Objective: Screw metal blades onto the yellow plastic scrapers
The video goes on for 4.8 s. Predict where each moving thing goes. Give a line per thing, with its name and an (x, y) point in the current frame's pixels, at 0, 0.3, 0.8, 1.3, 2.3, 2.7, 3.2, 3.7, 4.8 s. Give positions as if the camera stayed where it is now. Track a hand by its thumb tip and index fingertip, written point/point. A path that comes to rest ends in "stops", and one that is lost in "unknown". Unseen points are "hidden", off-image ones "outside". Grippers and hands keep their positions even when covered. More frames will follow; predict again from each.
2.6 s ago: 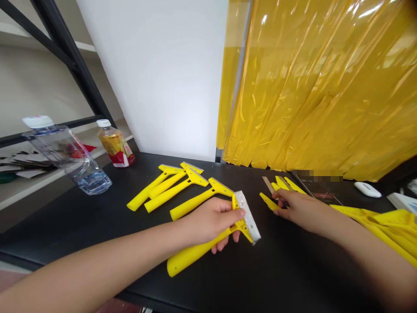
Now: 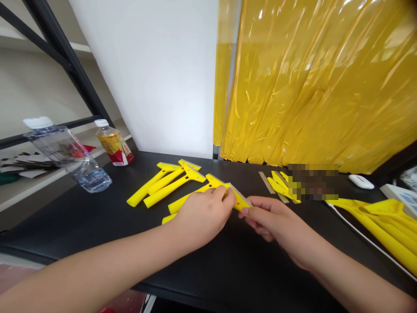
yellow plastic scraper handle: (228, 197) (232, 192) (214, 214) (208, 213) (208, 214) (214, 219) (213, 215) (211, 214) (208, 212)
metal blade: (240, 194) (243, 182) (237, 179) (233, 175) (235, 177) (240, 182) (237, 178) (236, 178) (226, 170)
small screwdriver: hidden hidden hidden hidden (247, 214) (268, 192) (267, 198) (268, 199) (276, 184)
left hand: (226, 207)/(229, 201) (232, 201)/(235, 183) (242, 191)/(240, 199) (234, 184)/(229, 200) (236, 186)/(228, 197) (240, 192)/(236, 198) (237, 188)/(233, 195) (237, 189)/(230, 199) (229, 178)/(223, 195)
right hand: (239, 209)/(247, 221) (248, 197)/(260, 214) (257, 190)/(260, 202) (254, 186)/(252, 190) (241, 215)/(238, 217) (250, 197)/(254, 201) (261, 186)/(259, 202) (261, 189)/(256, 199) (265, 179)/(261, 190)

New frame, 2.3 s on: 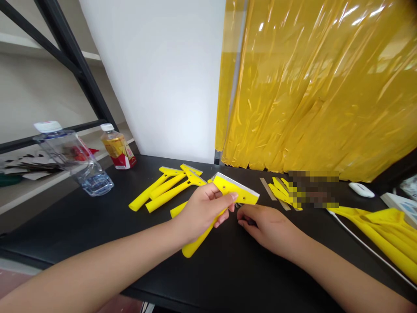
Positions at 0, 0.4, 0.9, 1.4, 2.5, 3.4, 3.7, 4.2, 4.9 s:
metal blade: (238, 183) (244, 189) (240, 185) (239, 185) (230, 177) (240, 188) (240, 188) (235, 183) (233, 181)
small screwdriver: (249, 221) (271, 200) (269, 206) (271, 206) (279, 192) (277, 209) (276, 209) (274, 203) (272, 196)
left hand: (239, 193)/(231, 204) (244, 200)/(240, 205) (241, 195)/(236, 202) (241, 196)/(233, 206) (233, 185)/(227, 202) (242, 199)/(237, 217) (242, 199)/(236, 218) (240, 192)/(232, 211) (238, 190)/(230, 210)
right hand: (244, 222)/(240, 224) (253, 204)/(256, 208) (264, 193)/(262, 210) (264, 196)/(259, 207) (267, 186)/(263, 197) (255, 204)/(264, 220) (254, 203)/(264, 220) (261, 194)/(260, 208) (262, 189)/(270, 203)

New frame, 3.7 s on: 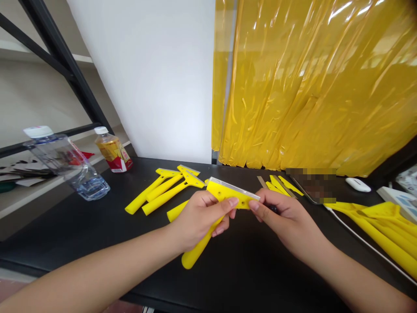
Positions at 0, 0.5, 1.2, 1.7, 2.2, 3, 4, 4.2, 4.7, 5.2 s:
yellow plastic scraper handle: (211, 228) (208, 225) (207, 224) (207, 224) (204, 225) (208, 232) (207, 234) (206, 231) (201, 212) (199, 206)
metal blade: (235, 188) (230, 183) (228, 181) (228, 181) (224, 179) (231, 196) (231, 197) (229, 194) (222, 178) (219, 174)
small screwdriver: (272, 208) (270, 201) (268, 194) (267, 195) (271, 198) (275, 205) (267, 209) (264, 209) (259, 199) (252, 201)
small metal screw: hidden hidden hidden hidden (245, 206) (238, 206) (236, 208) (235, 206) (227, 190) (223, 185)
left hand: (237, 198)/(232, 219) (235, 192)/(227, 212) (233, 190)/(226, 210) (232, 190)/(226, 210) (228, 188)/(222, 204) (237, 202)/(229, 213) (237, 204)/(227, 216) (233, 203)/(225, 218) (224, 188)/(211, 211) (222, 183)/(209, 204)
right hand: (249, 203)/(260, 219) (256, 193)/(257, 208) (258, 188)/(266, 202) (253, 191)/(259, 202) (261, 188)/(269, 203) (269, 198)/(272, 209) (260, 206)/(263, 213) (258, 211)/(260, 209) (258, 206)/(263, 201) (255, 207)/(260, 207)

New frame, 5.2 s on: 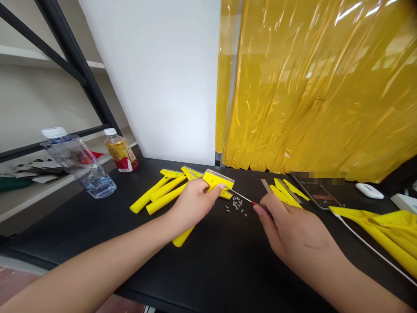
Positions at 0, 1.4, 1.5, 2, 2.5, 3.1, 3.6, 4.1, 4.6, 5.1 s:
yellow plastic scraper handle: (201, 207) (201, 207) (201, 207) (201, 208) (202, 207) (204, 206) (223, 244) (223, 232) (217, 218) (210, 207)
metal blade: (221, 176) (219, 174) (220, 175) (221, 176) (223, 176) (222, 174) (263, 223) (258, 214) (247, 193) (233, 179)
small screwdriver: (254, 203) (252, 202) (253, 204) (253, 208) (248, 213) (250, 214) (254, 201) (259, 201) (264, 192) (267, 187)
small metal screw: (225, 187) (225, 185) (225, 185) (226, 187) (227, 186) (229, 183) (263, 241) (256, 231) (250, 207) (237, 190)
left hand: (224, 185)/(211, 206) (224, 185)/(210, 205) (224, 186)/(210, 205) (225, 185)/(209, 205) (224, 184)/(207, 200) (221, 180)/(221, 187) (250, 224)/(246, 237) (246, 217)/(239, 231) (237, 198)/(235, 201) (227, 183)/(225, 184)
right hand: (257, 210)/(262, 210) (255, 210)/(260, 209) (256, 209)/(261, 212) (253, 212)/(260, 220) (248, 210)/(245, 220) (249, 216)/(248, 219) (245, 207)/(242, 215) (252, 205)/(243, 215) (259, 194)/(249, 198) (262, 186)/(265, 188)

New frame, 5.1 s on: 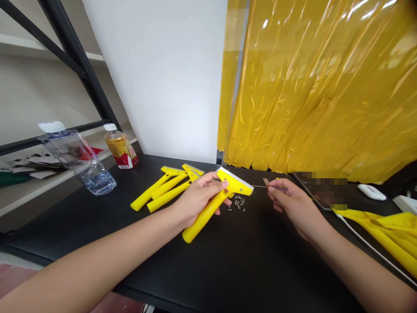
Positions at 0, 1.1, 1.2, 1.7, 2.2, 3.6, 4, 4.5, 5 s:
yellow plastic scraper handle: (213, 206) (213, 208) (213, 208) (213, 209) (213, 209) (217, 226) (218, 227) (217, 226) (212, 218)
metal blade: (237, 177) (235, 178) (235, 177) (237, 179) (237, 180) (250, 201) (250, 203) (248, 201) (239, 189)
small screwdriver: (271, 187) (262, 193) (262, 193) (266, 192) (267, 192) (274, 199) (273, 202) (270, 208) (262, 204)
small metal screw: (241, 190) (239, 189) (239, 189) (240, 191) (241, 191) (251, 214) (252, 216) (249, 213) (240, 201)
small metal screw: hidden (244, 211) (243, 211) (248, 209) (250, 210) (241, 198) (240, 200) (238, 199) (231, 191)
left hand: (231, 182)/(228, 183) (227, 181)/(226, 185) (227, 182)/(227, 185) (227, 182)/(228, 186) (227, 183)/(229, 187) (240, 198)/(237, 205) (241, 200)/(238, 207) (242, 200)/(237, 207) (235, 193)/(231, 201)
right hand: (266, 186)/(269, 187) (263, 185)/(262, 192) (263, 185)/(262, 192) (267, 184)/(269, 191) (265, 188)/(269, 196) (276, 205)/(274, 197) (272, 207)/(271, 199) (267, 213)/(270, 211) (264, 212)/(266, 210)

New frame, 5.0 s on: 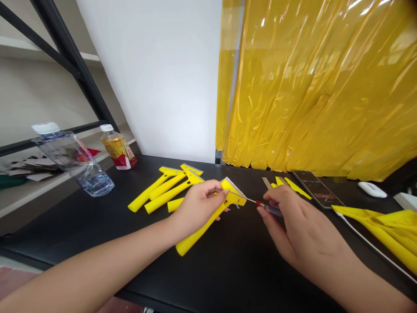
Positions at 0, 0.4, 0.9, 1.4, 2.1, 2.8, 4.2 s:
right hand: (262, 212)/(265, 210) (259, 213)/(265, 218) (259, 214)/(266, 219) (258, 213)/(262, 213) (262, 209)/(262, 205) (259, 210)/(262, 210) (252, 214)/(260, 224)

